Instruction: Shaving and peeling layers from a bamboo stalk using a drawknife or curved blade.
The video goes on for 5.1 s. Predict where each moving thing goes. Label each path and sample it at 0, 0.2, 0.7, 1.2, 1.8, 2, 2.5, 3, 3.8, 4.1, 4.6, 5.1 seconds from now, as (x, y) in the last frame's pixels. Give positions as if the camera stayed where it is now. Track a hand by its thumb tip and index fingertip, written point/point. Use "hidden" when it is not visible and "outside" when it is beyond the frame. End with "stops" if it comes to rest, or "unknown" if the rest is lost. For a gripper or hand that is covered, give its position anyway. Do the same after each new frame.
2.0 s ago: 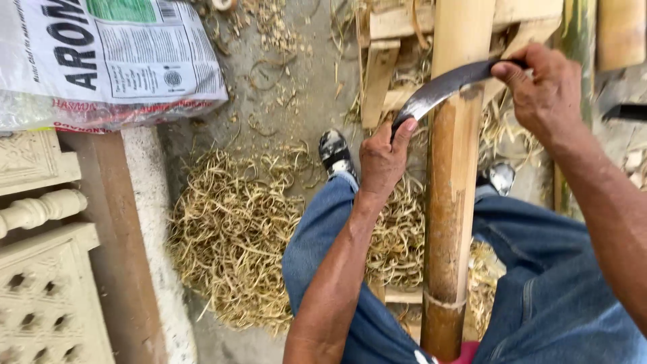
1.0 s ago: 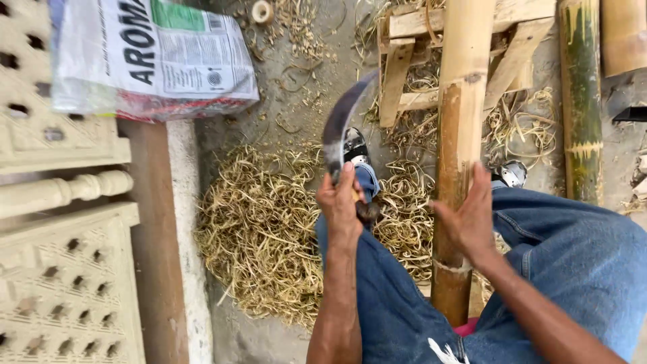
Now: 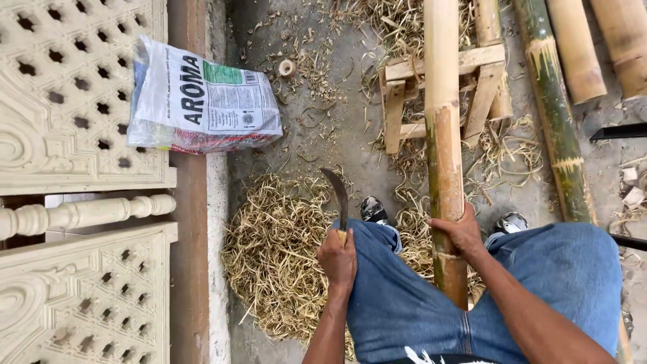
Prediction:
curved knife with wooden handle: (342, 200) (338, 197) (317, 210) (322, 208) (374, 191) (434, 196) (446, 95) (446, 99) (443, 101) (442, 99) (446, 151) (442, 200)
partly shaved bamboo pole: (444, 136) (450, 138) (461, 144) (462, 134) (458, 138) stops
left hand: (351, 231)/(344, 240) (348, 227)/(337, 234) (337, 247)/(329, 249) (340, 246)/(337, 247) (361, 232)/(361, 242) (408, 215)/(397, 227) (434, 104)/(416, 113) (436, 107)/(414, 109) (429, 109)/(409, 113) (429, 110)/(408, 116) (436, 158)/(415, 159) (436, 207)/(418, 211)
right hand: (430, 221)/(462, 202) (437, 219)/(466, 208) (430, 222)/(470, 208) (431, 224)/(465, 214) (473, 219)/(480, 217) (535, 177)/(540, 174) (467, 100)/(471, 104) (456, 107)/(474, 110) (458, 107)/(458, 108) (454, 107)/(465, 106) (460, 155)/(466, 162) (463, 206)/(465, 207)

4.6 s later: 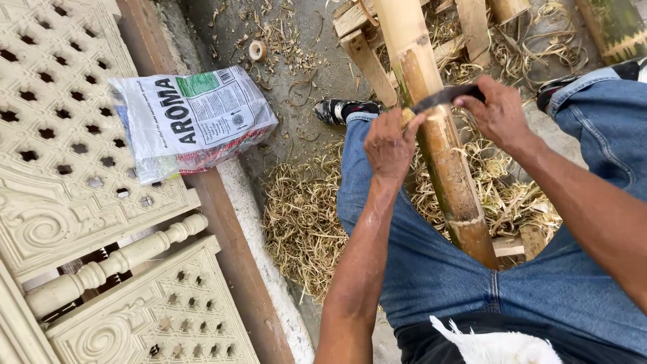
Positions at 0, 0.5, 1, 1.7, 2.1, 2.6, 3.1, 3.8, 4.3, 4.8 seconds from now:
curved knife with wooden handle: (437, 99) (446, 156) (417, 37) (461, 184) (426, 88) (412, 43) (450, 138) (402, 33) (423, 68) (468, 205)
left hand: (423, 117)/(400, 123) (436, 172)/(419, 179) (405, 59)/(386, 65) (448, 197)/(431, 196) (409, 105)/(396, 111) (400, 62)/(384, 66) (436, 154)/(417, 150) (392, 50)/(379, 54) (415, 87)/(400, 94) (453, 213)/(433, 208)
right hand: (459, 96)/(469, 100) (474, 154)/(480, 152) (437, 39)/(460, 34) (486, 184)/(500, 185) (448, 83)/(455, 86) (433, 47)/(436, 26) (472, 135)/(487, 141) (425, 27)/(429, 22) (449, 62)/(461, 58) (497, 204)/(513, 202)

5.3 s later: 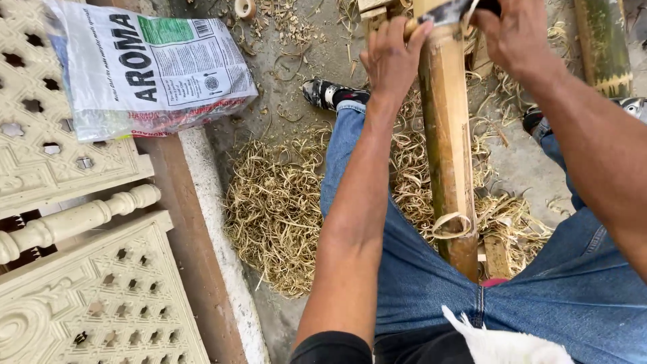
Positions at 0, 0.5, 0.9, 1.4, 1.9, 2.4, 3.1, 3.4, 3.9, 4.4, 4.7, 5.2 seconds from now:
curved knife with wooden handle: (445, 12) (449, 48) (465, 131) (456, 176) (437, 25) (461, 119) (445, 111) (431, 15) (453, 115) (460, 221) (433, 76) (440, 85)
left hand: (432, 27)/(411, 28) (435, 62)/(414, 64) (451, 144)/(430, 138) (438, 185)/(425, 183) (423, 39)/(406, 45) (445, 134)/(426, 125) (427, 124)/(414, 115) (417, 29)/(402, 26) (435, 129)/(419, 122) (442, 229)/(427, 214) (418, 90)/(406, 94) (426, 99)/(413, 93)
right hand: (478, 8)/(477, 13) (476, 44)/(484, 40) (486, 127)/(500, 136) (478, 184)/(495, 188) (476, 8)/(466, 17) (480, 117)/(500, 126) (473, 106)/(479, 111) (462, 9)/(463, 10) (475, 114)/(497, 123) (479, 230)/(487, 222) (461, 71)/(468, 78) (470, 79)/(482, 90)

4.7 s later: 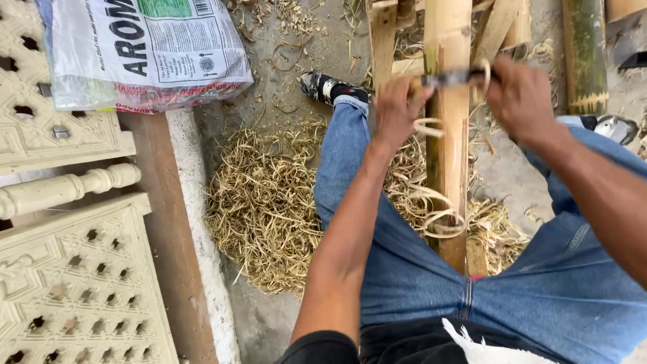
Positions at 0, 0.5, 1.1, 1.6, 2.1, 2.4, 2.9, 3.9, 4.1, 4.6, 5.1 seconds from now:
curved knife with wooden handle: (448, 78) (454, 87) (442, 173) (447, 32) (451, 108) (444, 186) (470, 89) (454, 225) (455, 145) (469, 120) (458, 217)
left hand: (431, 90)/(418, 94) (438, 100)/(424, 94) (427, 183)/(413, 176) (433, 48)/(414, 39) (432, 123)/(419, 116) (430, 199)/(421, 194) (452, 103)/(440, 92) (450, 228)/(438, 219) (452, 156)/(439, 152) (463, 136)/(438, 138) (456, 229)/(436, 221)
right hand: (477, 74)/(482, 82) (486, 83)/(495, 95) (468, 179)/(487, 181) (485, 36)/(483, 33) (478, 111)/(487, 119) (475, 195)/(479, 198) (481, 92)/(489, 91) (463, 232)/(464, 227) (470, 144)/(476, 143) (476, 117)/(478, 120) (465, 215)/(469, 216)

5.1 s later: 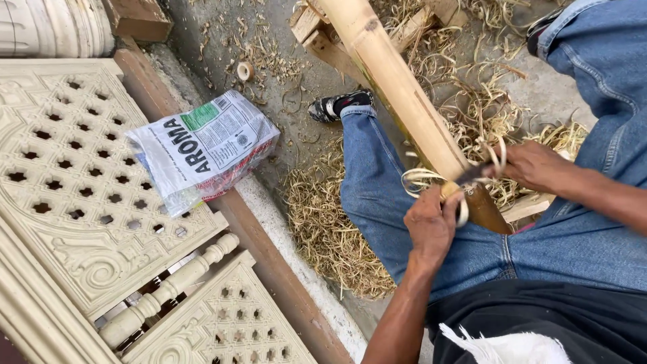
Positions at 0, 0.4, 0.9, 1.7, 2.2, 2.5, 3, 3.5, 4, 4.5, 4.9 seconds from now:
curved knife with wooden handle: (469, 176) (411, 71) (442, 122) (417, 62) (475, 170) (456, 140) (430, 102) (446, 146) (412, 85) (465, 169) (437, 136)
left hand: (458, 193)/(440, 193) (404, 92)/(389, 92) (435, 147)/(422, 148) (411, 86)/(396, 90) (472, 191)/(454, 191) (445, 160)/(433, 155) (418, 124)/(404, 122) (428, 169)/(415, 161) (401, 105)/(383, 102) (451, 193)/(440, 188) (426, 158)/(411, 151)
right hand: (484, 168)/(494, 165) (435, 54)/(432, 62) (461, 108)/(460, 114) (426, 58)/(431, 48) (502, 149)/(493, 152) (482, 133)/(479, 131) (459, 81)/(467, 80) (481, 128)/(481, 132) (438, 70)/(450, 67) (497, 157)/(517, 158) (468, 122)/(484, 117)

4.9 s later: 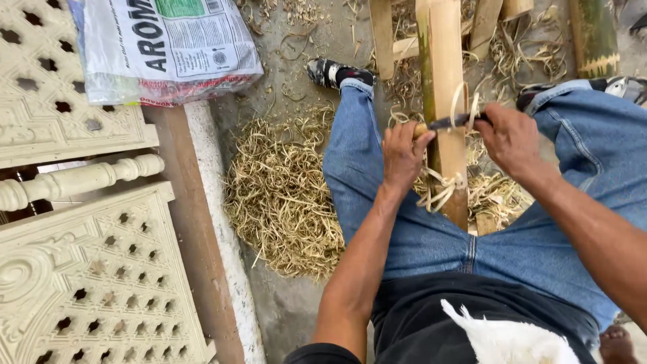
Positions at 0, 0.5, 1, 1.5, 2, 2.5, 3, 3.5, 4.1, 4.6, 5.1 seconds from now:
curved knife with wooden handle: (445, 122) (450, 143) (430, 117) (334, 119) (344, 120) (339, 117) (329, 126) (356, 132) (401, 122) (383, 123) (329, 136)
partly shaved bamboo pole: (444, 91) (444, 91) (444, 91) (444, 91) (444, 91) (444, 91) (444, 91) outside outside outside (462, 5)
bunch of curled bamboo shavings: (441, 190) (441, 190) (441, 190) (422, 187) (431, 193) (548, 132) (474, 65) hidden hidden hidden hidden
left hand: (432, 135)/(417, 126) (435, 156)/(420, 158) (395, 159)/(391, 161) (338, 161)/(349, 165) (345, 161)/(356, 168) (344, 161)/(357, 164) (340, 162)/(351, 168) (378, 156)/(374, 158) (425, 145)/(409, 141) (403, 173)/(384, 170) (357, 177)/(349, 187)
right hand: (473, 123)/(487, 124) (475, 141)/(481, 139) (499, 141)/(513, 123) (432, 177)/(417, 165) (434, 185)/(428, 186) (548, 116)/(538, 114) (476, 43)/(470, 28) (450, 164)/(490, 126) (456, 154)/(490, 132) (450, 160)/(487, 141) (441, 150)/(491, 136)

